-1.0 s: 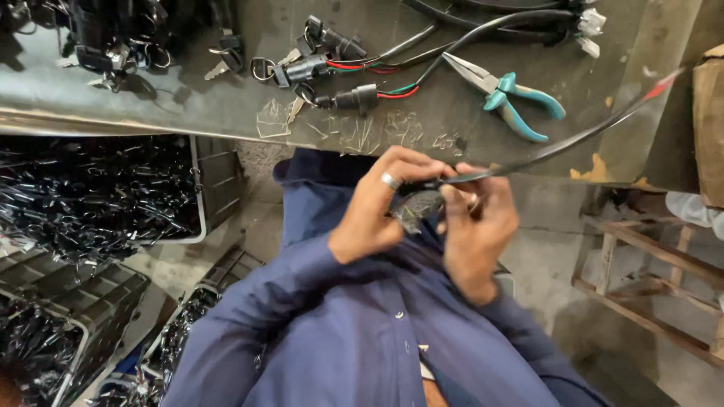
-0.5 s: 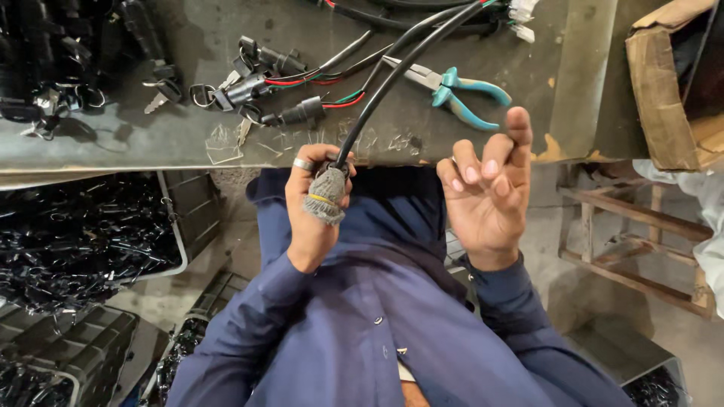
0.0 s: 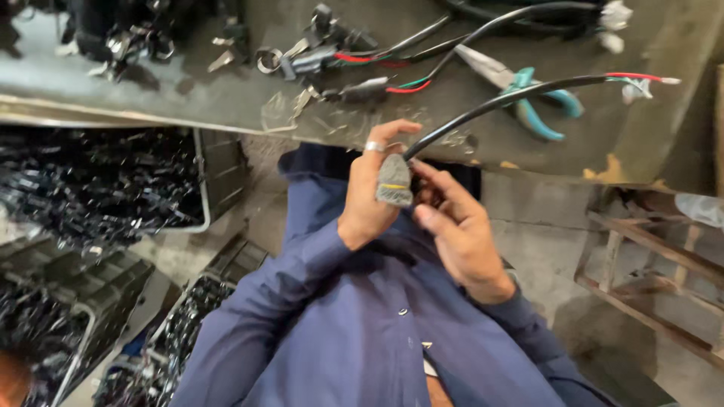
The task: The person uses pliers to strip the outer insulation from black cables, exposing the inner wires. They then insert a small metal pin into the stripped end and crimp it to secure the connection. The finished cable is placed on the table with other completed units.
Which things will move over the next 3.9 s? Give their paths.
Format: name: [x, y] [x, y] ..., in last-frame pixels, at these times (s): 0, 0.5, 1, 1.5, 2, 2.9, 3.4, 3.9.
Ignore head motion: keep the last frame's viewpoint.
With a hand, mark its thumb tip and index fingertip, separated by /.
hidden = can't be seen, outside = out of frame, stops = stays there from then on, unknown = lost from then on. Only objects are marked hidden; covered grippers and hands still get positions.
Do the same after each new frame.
teal-handled needle-nose pliers: [520, 87] [520, 87] [520, 87] [520, 87] [518, 87] [474, 190] [448, 188] [438, 195]
black cable with key switch: [486, 106] [524, 138] [451, 91] [442, 72] [484, 96] [506, 170] [469, 99] [467, 110]
left hand: [418, 175]/[414, 129] [449, 197]/[446, 158] [416, 153]/[405, 127] [394, 151]/[386, 122] [414, 161]/[414, 128] [426, 205]/[435, 159] [411, 191]/[407, 176] [389, 183]/[388, 162]
right hand: [418, 215]/[419, 167] [445, 204]/[445, 181] [609, 143]/[598, 118] [609, 178]/[610, 145] [499, 115]/[550, 92] [467, 202]/[461, 164] [461, 209]/[450, 175] [445, 208]/[444, 186]

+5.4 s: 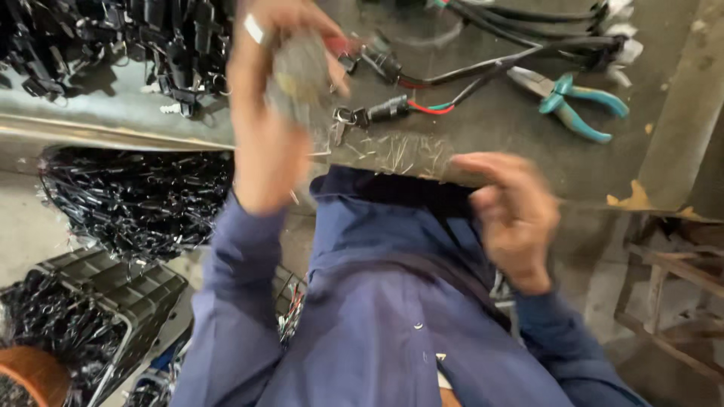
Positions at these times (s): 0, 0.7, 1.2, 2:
black cable with key switch: [436, 80] [488, 160] [558, 207] [564, 210]
left hand: [340, 83]/[350, 68] [455, 237]/[464, 220] [463, 239]/[468, 221] [454, 223]/[459, 187]
right hand: [502, 162]/[494, 128] [644, 37]/[596, 61] outside/[695, 119] [467, 205]/[497, 185]

